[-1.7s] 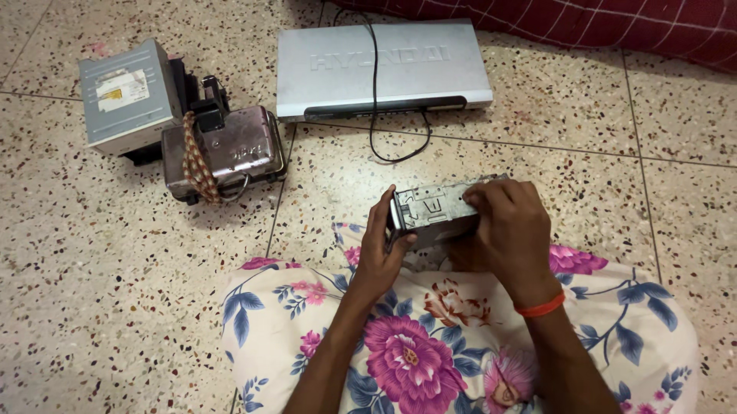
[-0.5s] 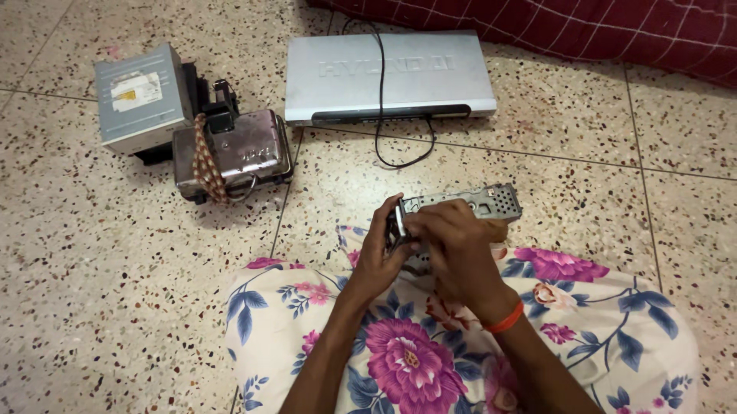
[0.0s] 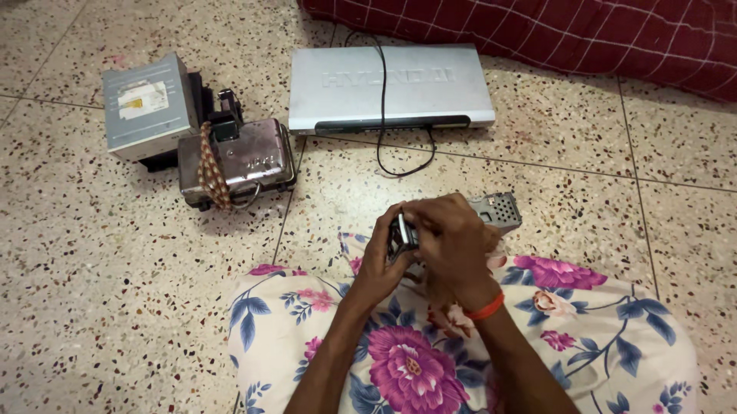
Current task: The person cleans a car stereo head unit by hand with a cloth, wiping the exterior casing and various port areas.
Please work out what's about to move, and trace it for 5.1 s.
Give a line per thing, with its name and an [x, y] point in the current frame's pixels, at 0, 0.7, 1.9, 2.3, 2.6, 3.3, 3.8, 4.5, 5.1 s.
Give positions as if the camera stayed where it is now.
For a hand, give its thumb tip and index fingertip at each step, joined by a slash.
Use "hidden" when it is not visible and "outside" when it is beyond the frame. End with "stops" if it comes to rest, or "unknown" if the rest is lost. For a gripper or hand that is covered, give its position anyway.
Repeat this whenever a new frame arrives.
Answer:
brown cloth: [439, 287] [441, 288] [459, 282] [485, 282] [454, 272] [451, 272] [456, 267] [443, 274] [452, 271]
left hand: [416, 252]/[401, 204] [400, 203]/[412, 204] [397, 187]/[392, 182] [397, 198]/[396, 183] [396, 197]/[398, 184] [383, 196]/[401, 186] [389, 191]/[406, 190] [392, 192]/[405, 199] [390, 192]/[402, 198]
right hand: [414, 215]/[410, 204] [424, 237]/[414, 204] [442, 225]/[426, 211] [479, 203]/[469, 195] [457, 223]/[435, 211] [448, 249]/[418, 218] [452, 247]/[436, 216] [448, 249]/[436, 234] [458, 253]/[442, 233]

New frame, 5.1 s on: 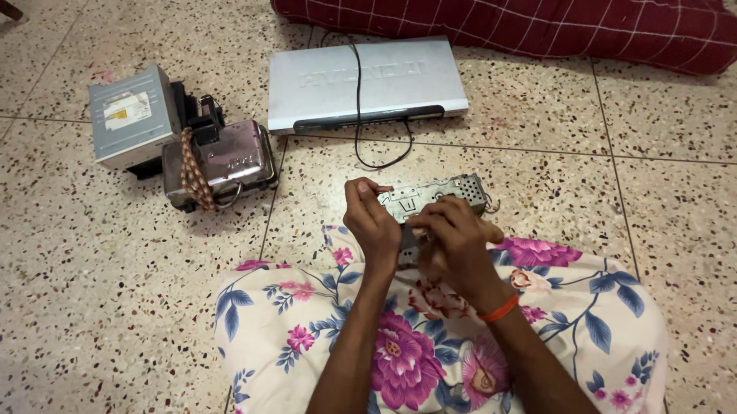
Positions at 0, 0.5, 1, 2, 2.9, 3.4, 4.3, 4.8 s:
brown cloth: [427, 258] [422, 257] [413, 251] [444, 216] [463, 252] stops
right hand: [433, 239]/[415, 221] [427, 239]/[411, 220] [411, 237]/[398, 219] [428, 233]/[428, 205] [487, 193]/[495, 179] [470, 198]/[475, 188] [460, 184]/[463, 175] [458, 178]/[460, 169]

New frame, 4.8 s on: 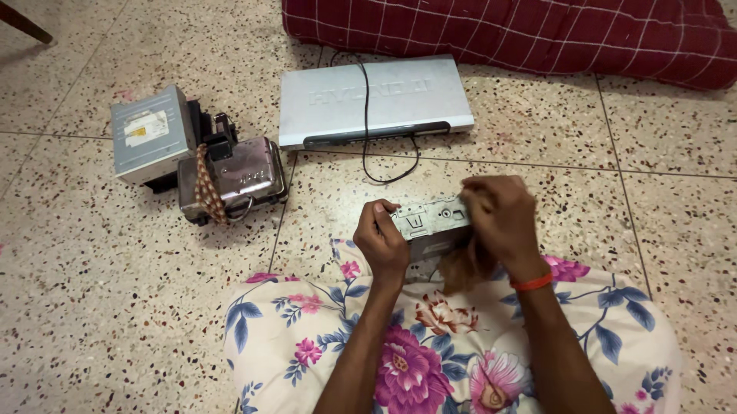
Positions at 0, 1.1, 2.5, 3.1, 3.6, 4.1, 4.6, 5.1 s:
brown cloth: [465, 265] [465, 263] [456, 260] [445, 259] [438, 258] [436, 259] [460, 260] [425, 260]
right hand: [464, 192]/[466, 183] [463, 209]/[463, 200] [463, 220]/[452, 210] [455, 212]/[463, 206] [450, 214]/[451, 205] [451, 210]/[448, 199] [465, 218]/[444, 208] [428, 212]/[422, 200]

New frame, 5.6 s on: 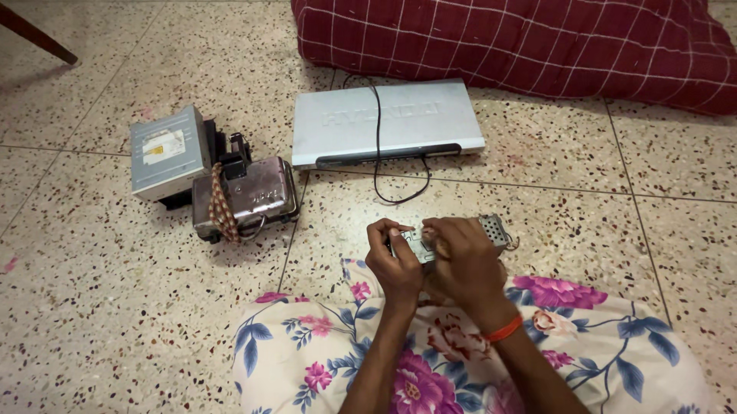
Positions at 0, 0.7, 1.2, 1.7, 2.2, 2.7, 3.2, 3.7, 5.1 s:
gray metal car stereo: [443, 244] [446, 242] [443, 247] [451, 245] [452, 246] [454, 245] [451, 247] [454, 248] [457, 262]
brown cloth: [435, 285] [440, 281] [451, 283] [484, 271] [482, 278] [487, 271] [485, 279] [494, 283] [522, 289]
left hand: [392, 230]/[395, 225] [395, 229]/[398, 226] [396, 230]/[395, 226] [396, 228]/[390, 227] [397, 228]/[392, 227] [396, 227]/[393, 227] [399, 222]/[397, 218] [397, 221]/[396, 219] [500, 285]/[494, 238]
right hand: [440, 245]/[430, 223] [444, 243]/[432, 226] [454, 229]/[444, 220] [504, 202]/[503, 198] [493, 214]/[490, 206] [498, 207]/[496, 199] [499, 219]/[492, 208] [509, 214]/[502, 213] [500, 237]/[489, 238]

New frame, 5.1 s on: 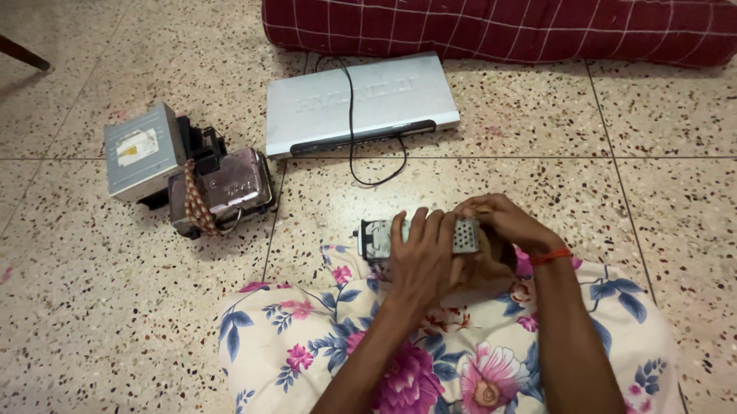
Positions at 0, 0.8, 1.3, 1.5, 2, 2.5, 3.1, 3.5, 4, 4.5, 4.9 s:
gray metal car stereo: [417, 239] [365, 275] [381, 273] [386, 271] [374, 258] [355, 256] [366, 254] [370, 242] stops
brown cloth: [488, 261] [444, 303] [481, 283] [484, 289] [460, 284] [435, 280] [449, 252] [470, 291] [377, 286] [372, 301] [386, 312]
left hand: [460, 259]/[450, 212] [396, 311]/[390, 282] [399, 312]/[389, 284] [399, 311]/[398, 283] [377, 297]/[360, 258] [353, 283]/[332, 246] [364, 286]/[331, 245] [355, 269]/[320, 240] [356, 270]/[325, 239] [340, 288]/[333, 249] [337, 292]/[312, 238]
right hand: [465, 212]/[455, 213] [414, 272]/[409, 264] [451, 247]/[444, 241] [453, 260]/[446, 251] [439, 259]/[430, 250] [405, 249]/[398, 240] [473, 209]/[472, 195] [507, 224]/[512, 206] [365, 268]/[359, 252] [357, 262]/[344, 240] [366, 255]/[359, 250]

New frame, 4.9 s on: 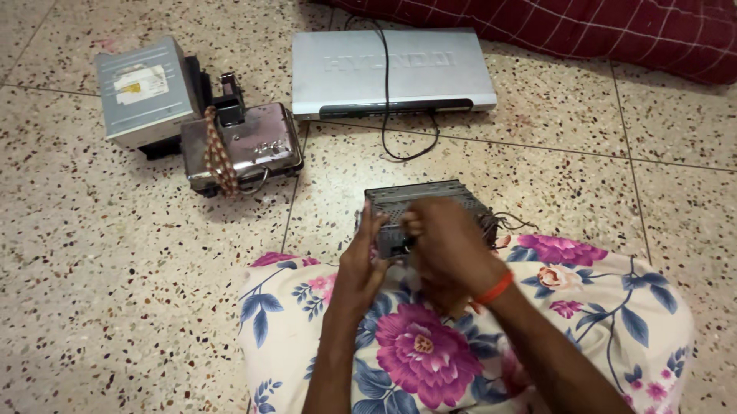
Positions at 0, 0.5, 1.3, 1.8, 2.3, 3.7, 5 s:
gray metal car stereo: [424, 210] [432, 210] [433, 215] [415, 210] [430, 189] [410, 188] [408, 187]
brown cloth: [438, 285] [398, 227] [504, 247] [504, 222] [479, 219] [457, 189] [471, 221]
left hand: [378, 262]/[362, 202] [391, 261]/[382, 222] [403, 260]/[403, 223] [374, 243]/[365, 206] [401, 203]/[393, 162] [400, 155]/[387, 153] [396, 147]/[381, 160]
right hand: [420, 226]/[412, 220] [405, 237]/[398, 221] [564, 201]/[559, 185] [543, 180]/[554, 168] [486, 190]/[477, 175] [463, 191]/[461, 165] [419, 206]/[414, 192]

